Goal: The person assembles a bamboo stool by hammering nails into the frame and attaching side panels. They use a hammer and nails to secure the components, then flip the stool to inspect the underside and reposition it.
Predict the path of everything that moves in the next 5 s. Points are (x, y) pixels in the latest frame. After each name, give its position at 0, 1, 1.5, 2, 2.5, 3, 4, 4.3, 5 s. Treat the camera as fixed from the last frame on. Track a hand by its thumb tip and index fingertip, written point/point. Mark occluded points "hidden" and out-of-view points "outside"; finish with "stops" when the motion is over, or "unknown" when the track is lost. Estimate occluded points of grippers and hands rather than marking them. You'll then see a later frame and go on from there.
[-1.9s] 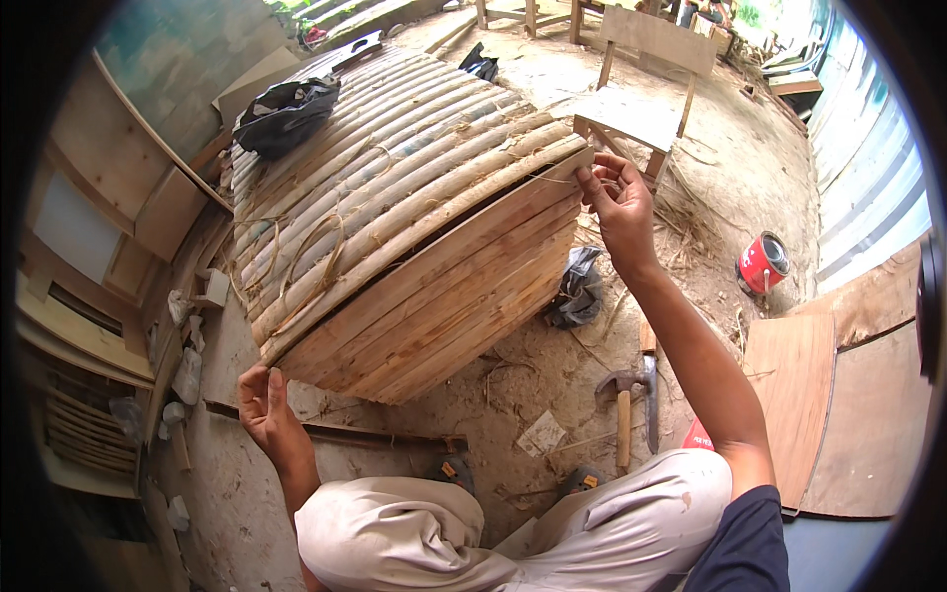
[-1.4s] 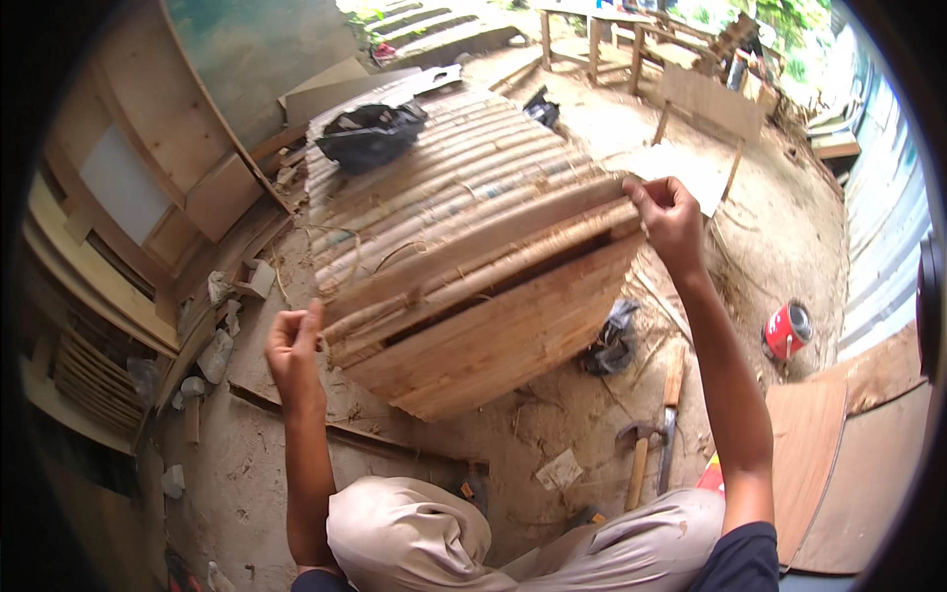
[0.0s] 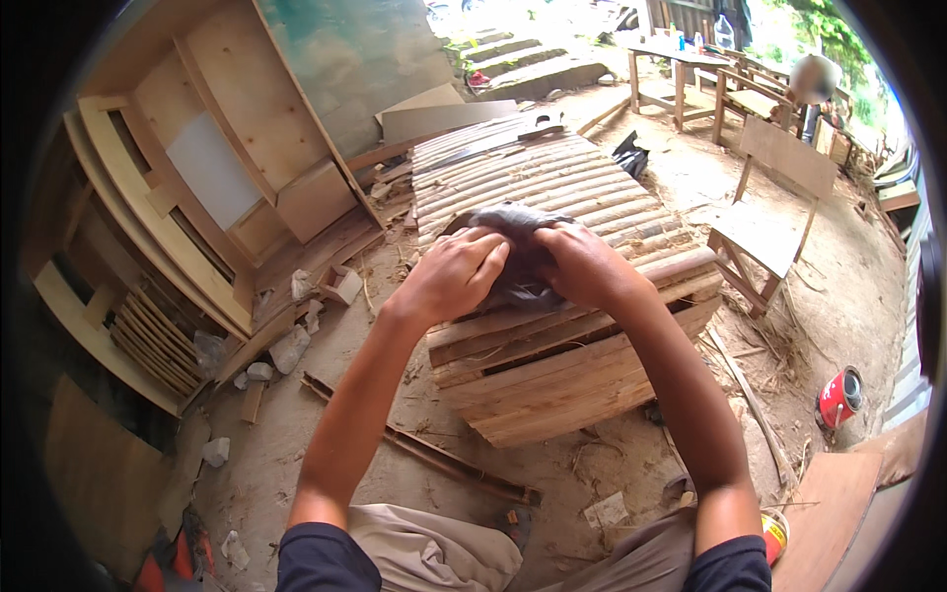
black plastic bag of nails: (515, 258) (517, 256) (518, 254) (514, 253) (515, 253) (508, 234) stops
small metal nail: hidden hidden hidden hidden hidden (634, 213) (725, 339) (721, 327) (716, 302)
left hand: (508, 257)/(507, 255) (489, 283)/(512, 238) (492, 273)/(508, 238) (491, 257)/(490, 245) (488, 250)/(488, 245) (633, 233)/(631, 227) (677, 307)/(689, 289) (666, 301)/(687, 285) (649, 308)/(681, 285)
right hand: (543, 263)/(535, 247) (530, 268)/(531, 266) (531, 249)/(543, 245) (533, 248)/(534, 241) (531, 244)/(533, 237) (640, 218)/(643, 214) (734, 331)/(728, 331) (733, 314)/(725, 317) (730, 301)/(720, 302)

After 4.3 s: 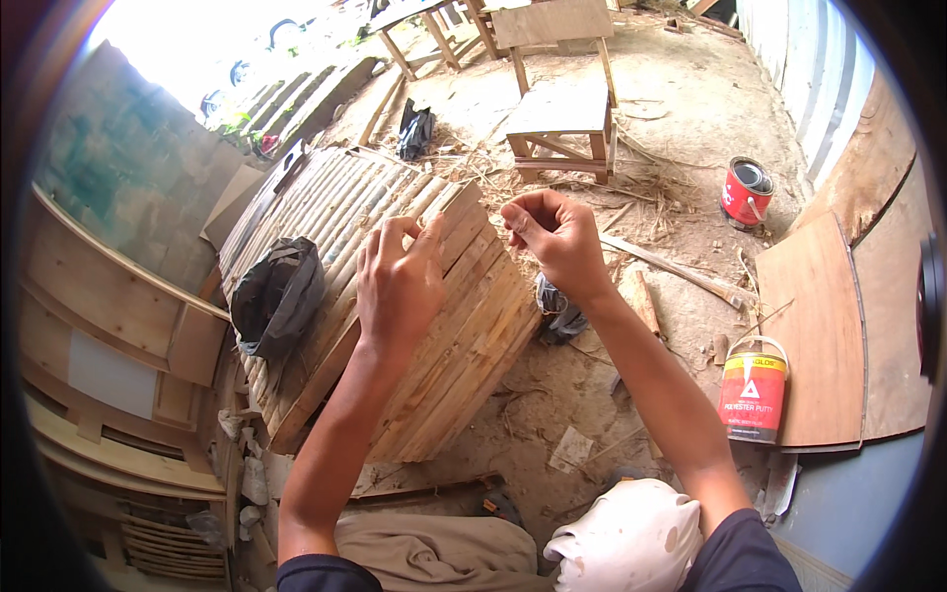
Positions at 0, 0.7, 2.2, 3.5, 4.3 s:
claw hammer with wooden handle: (621, 389) (621, 389) (621, 389) (631, 411) (616, 367)
small metal nail: (506, 231) (483, 211) (589, 402) (590, 400) (595, 396)
left hand: (428, 250)/(439, 220) (414, 269)/(429, 226) (590, 411)/(587, 394) (589, 398)/(586, 393) (592, 397)/(590, 393)
right hand: (505, 210)/(506, 217) (495, 200)/(492, 207) (594, 399)/(599, 397) (621, 436)/(624, 439) (625, 393)/(638, 397)

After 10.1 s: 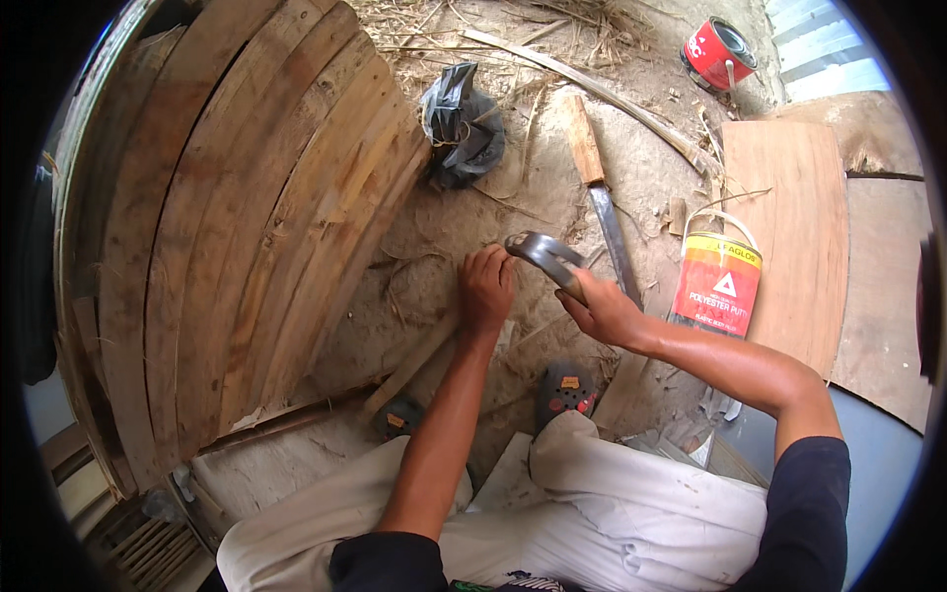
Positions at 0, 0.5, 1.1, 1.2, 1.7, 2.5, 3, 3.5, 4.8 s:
wooden plank: (83, 229) (83, 229) (83, 229) (83, 229) (83, 229) (122, 348) (115, 269) (110, 267) (113, 228)
claw hammer with wooden handle: (559, 275) (558, 273) (561, 272) (560, 268) (549, 252) (489, 136) (517, 177) (490, 175) (495, 26)
left hand: (509, 262)/(505, 253) (510, 259)/(504, 251) (505, 264)/(496, 241) (504, 265)/(495, 242) (500, 269)/(486, 249) (223, 122)/(209, 37) (197, 54)/outside (204, 56)/outside (187, 82)/outside
right hand: (560, 300)/(571, 286) (562, 300)/(572, 284) (561, 298)/(568, 282) (559, 297)/(569, 282) (552, 286)/(566, 277) (482, 164)/(500, 185) (516, 214)/(536, 228) (492, 217)/(511, 227) (434, 90)/(420, 130)

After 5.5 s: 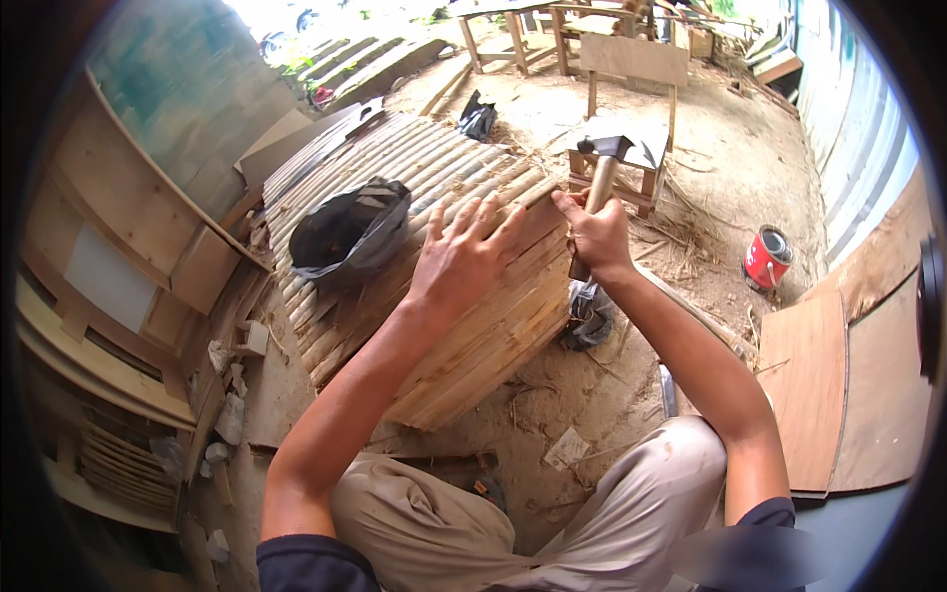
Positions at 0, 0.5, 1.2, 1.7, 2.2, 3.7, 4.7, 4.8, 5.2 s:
wooden plank: (436, 281) (463, 293) (467, 297) (456, 275) (438, 278) (437, 275) stops
claw hammer with wooden handle: (604, 178) (625, 170) (632, 174) (624, 235) (595, 267) (636, 293) (623, 288) (568, 244) (570, 232)
left hand: (510, 255)/(524, 207) (441, 309)/(454, 270) (444, 307)/(461, 261) (430, 303)/(463, 268) (427, 302)/(450, 272) (425, 301)/(450, 274) (428, 299)/(452, 272) stops
right hand: (557, 194)/(571, 205) (567, 193)/(583, 191) (568, 190)/(581, 198) (605, 248)/(596, 262) (591, 281)/(575, 291) (616, 298)/(596, 293) (604, 287)/(591, 279) (570, 265)/(561, 269) (570, 254)/(568, 274)

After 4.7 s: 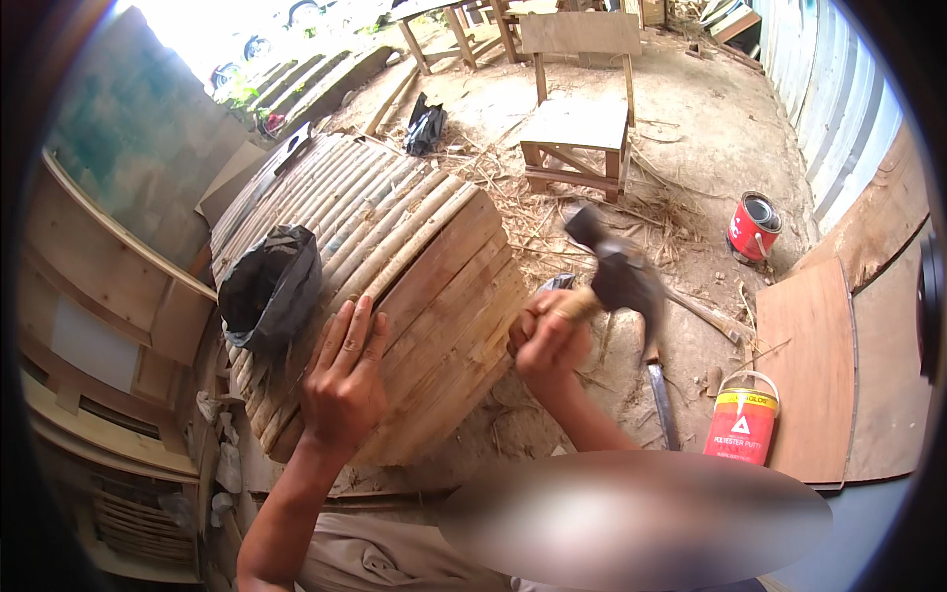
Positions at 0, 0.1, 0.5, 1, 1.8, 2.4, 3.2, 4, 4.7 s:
wooden plank: (392, 303) (395, 299) (391, 304) (388, 317) (402, 343) (394, 337) (370, 357) stops
claw hammer with wooden handle: (592, 295) (524, 251) (525, 238) (548, 369) (438, 474) (503, 416) stops
left hand: (360, 352)/(380, 318) (360, 351)/(379, 316) (364, 349)/(381, 311) (335, 406)/(330, 354) (353, 403)/(351, 365) (348, 399)/(328, 366) (325, 426)/(299, 414) (323, 428)/(309, 423) (322, 431)/(315, 434)
right hand: (556, 314)/(541, 305) (518, 286)/(510, 290) (515, 273)/(519, 295) (557, 382)/(571, 371) (439, 421)/(434, 407) (382, 372)/(352, 341) (351, 393)/(313, 392) (338, 405)/(308, 392) (324, 269)/(325, 261)

